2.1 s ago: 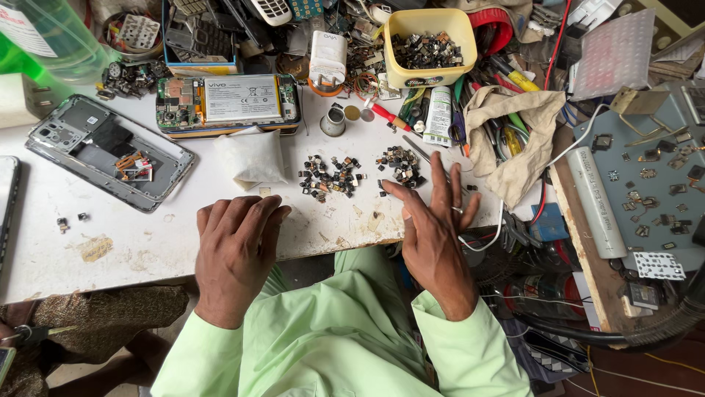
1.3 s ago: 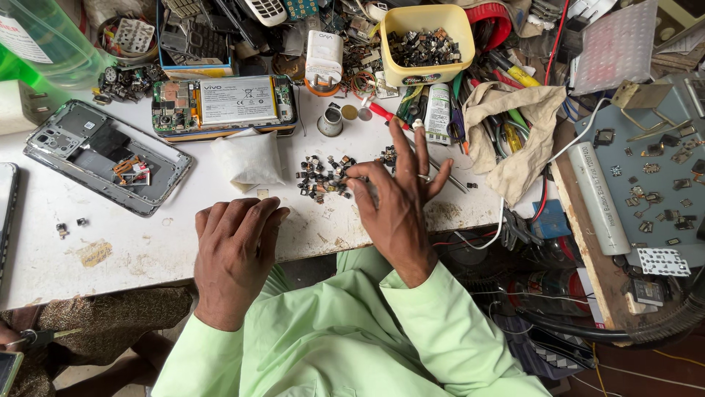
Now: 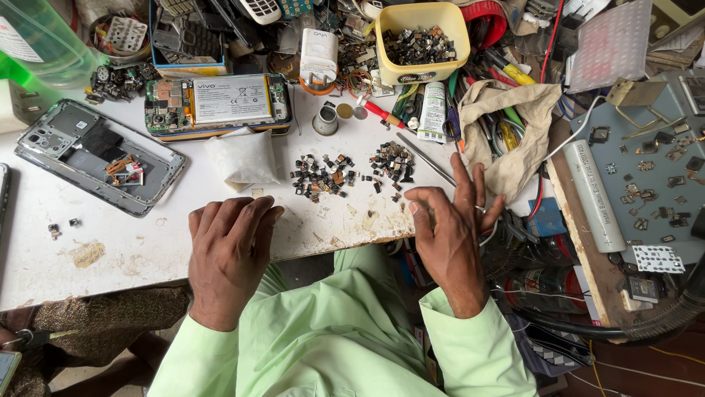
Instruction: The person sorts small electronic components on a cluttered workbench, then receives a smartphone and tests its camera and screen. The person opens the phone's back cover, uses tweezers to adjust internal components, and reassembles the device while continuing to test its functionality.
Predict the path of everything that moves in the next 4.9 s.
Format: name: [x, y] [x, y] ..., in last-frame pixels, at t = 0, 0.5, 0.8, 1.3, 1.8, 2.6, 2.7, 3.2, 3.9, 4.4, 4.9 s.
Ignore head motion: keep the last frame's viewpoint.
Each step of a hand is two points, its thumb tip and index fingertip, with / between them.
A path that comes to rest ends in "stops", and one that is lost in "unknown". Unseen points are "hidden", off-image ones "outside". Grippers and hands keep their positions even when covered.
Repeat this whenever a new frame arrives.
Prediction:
right hand: [412, 207]/[409, 198] [393, 209]/[385, 186] [390, 208]/[393, 188] [371, 202]/[368, 193] [403, 159]/[395, 154] [376, 192]/[384, 181] [375, 187]/[384, 181] [369, 165]/[370, 157] [386, 194]/[386, 152] [418, 163]/[415, 119] [411, 175]/[388, 149]

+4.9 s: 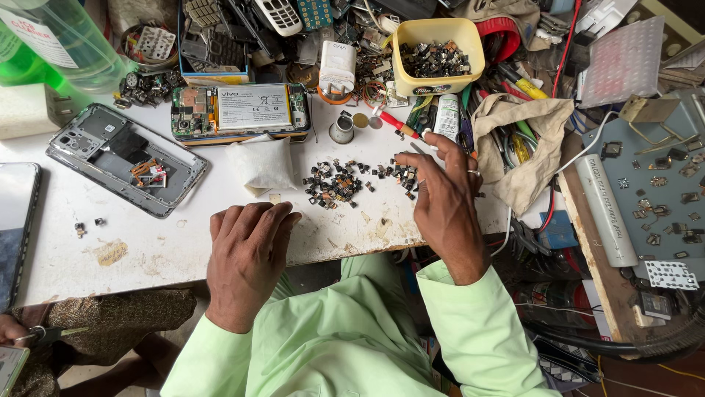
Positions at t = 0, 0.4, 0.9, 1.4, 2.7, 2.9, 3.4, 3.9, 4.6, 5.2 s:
right hand: [423, 186]/[401, 160] [397, 189]/[393, 174] [431, 192]/[405, 164] [436, 196]/[408, 166] [414, 184]/[404, 173] [410, 203]/[401, 190] [388, 195]/[395, 187] [387, 184]/[388, 174] [387, 183]/[379, 176] [432, 206]/[425, 194]

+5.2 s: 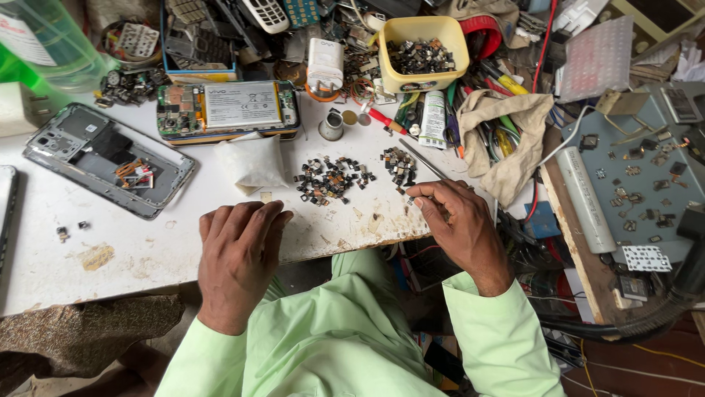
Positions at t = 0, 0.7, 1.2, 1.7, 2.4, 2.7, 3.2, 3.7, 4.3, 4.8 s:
tiny metal connector component: [409, 200] [440, 209] [434, 207] [435, 207] [379, 222] [375, 221] [373, 220] [372, 217] [375, 213] [376, 213]
tiny dark connector component: [469, 190] [469, 190] [469, 190] [469, 190] [469, 190] [469, 190] [469, 190] [475, 183] [389, 207] [386, 213]
left hand: [287, 219]/[277, 205] [288, 220]/[279, 207] [289, 222]/[280, 208] [286, 222]/[280, 206] [361, 233]/[374, 202] [361, 230]/[368, 216] [364, 227]/[367, 215] [362, 222]/[366, 212] stops
right hand: [422, 200]/[414, 189] [451, 207]/[443, 200] [451, 210]/[433, 197] [446, 219]/[450, 203] [391, 231]/[391, 220] [383, 227]/[382, 217] [476, 196]/[476, 180] [472, 186]/[477, 177] [410, 205]/[387, 199] [405, 214]/[382, 202]

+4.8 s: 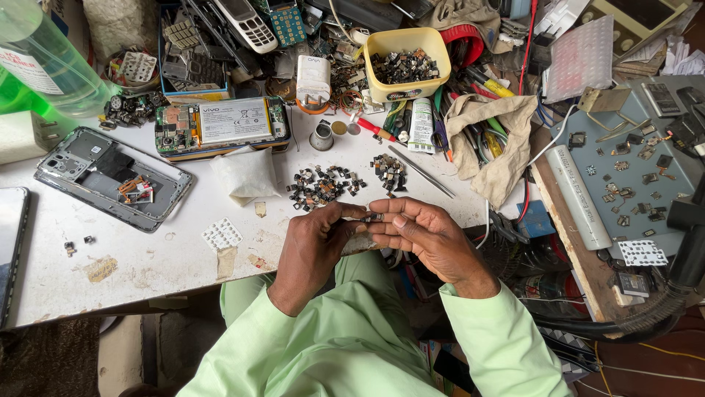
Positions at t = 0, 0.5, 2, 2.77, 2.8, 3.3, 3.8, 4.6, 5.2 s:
tiny metal connector component: [368, 218] [367, 218] [370, 222] [379, 216] [380, 216] [386, 212] [385, 213] [373, 230] [418, 203]
tiny dark connector component: [377, 217] [377, 217] [451, 179] stops
left hand: [357, 224]/[359, 214] [357, 226]/[361, 214] [360, 225]/[364, 217] [358, 225]/[364, 214] [359, 225]/[364, 214] [360, 230]/[364, 216] [358, 230]/[377, 205] [358, 233]/[363, 225] [346, 230]/[358, 213]
right hand: [396, 219]/[376, 208] [399, 218]/[378, 205] [460, 178]/[462, 167] [391, 218]/[392, 205] [393, 218]/[392, 206] [396, 220]/[397, 211] [392, 225]/[404, 204] [384, 234]/[383, 224] [425, 207]/[424, 197]

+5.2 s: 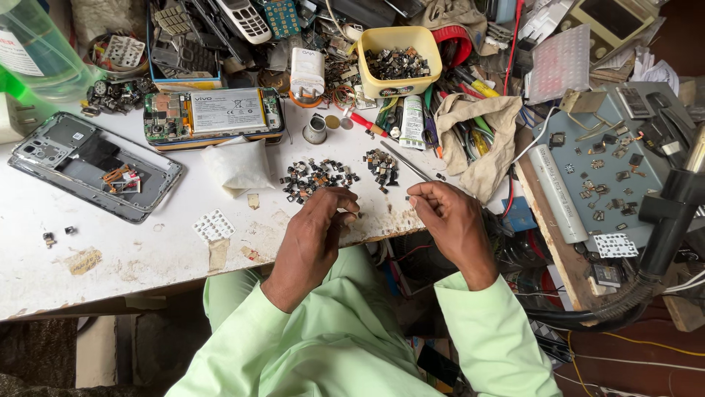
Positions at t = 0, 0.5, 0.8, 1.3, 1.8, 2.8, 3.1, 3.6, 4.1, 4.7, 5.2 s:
small pile of electronic components: [381, 168] [381, 168] [381, 168] [381, 168] [373, 161] stops
left hand: [338, 224]/[351, 207] [344, 217]/[335, 206] [307, 220]/[290, 213] [268, 204]/[248, 197] [265, 209]/[250, 202] [268, 211]/[254, 203] [267, 213]/[255, 203] stops
right hand: [414, 201]/[413, 192] [420, 195]/[419, 179] [413, 203]/[410, 191] [404, 200]/[404, 178] [399, 185]/[387, 167] [364, 190]/[363, 164] [357, 192]/[354, 159] [365, 176]/[350, 138] [394, 186]/[379, 169] [387, 192]/[379, 168] [355, 197]/[351, 177]

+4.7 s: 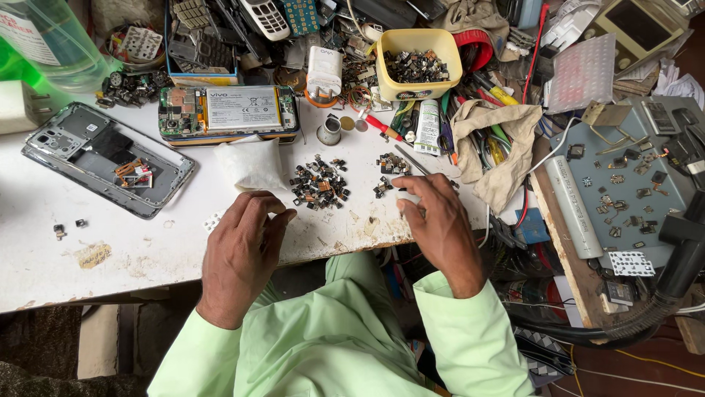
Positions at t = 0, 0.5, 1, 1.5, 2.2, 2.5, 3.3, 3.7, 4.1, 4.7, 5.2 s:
right hand: [404, 202]/[397, 177] [372, 205]/[369, 185] [392, 201]/[396, 168] [390, 204]/[396, 162] [377, 203]/[380, 153] [357, 202]/[357, 157] [420, 186]/[405, 164] [405, 197]/[385, 175] [422, 196]/[397, 174] [408, 201]/[418, 184] [414, 192]/[414, 187]

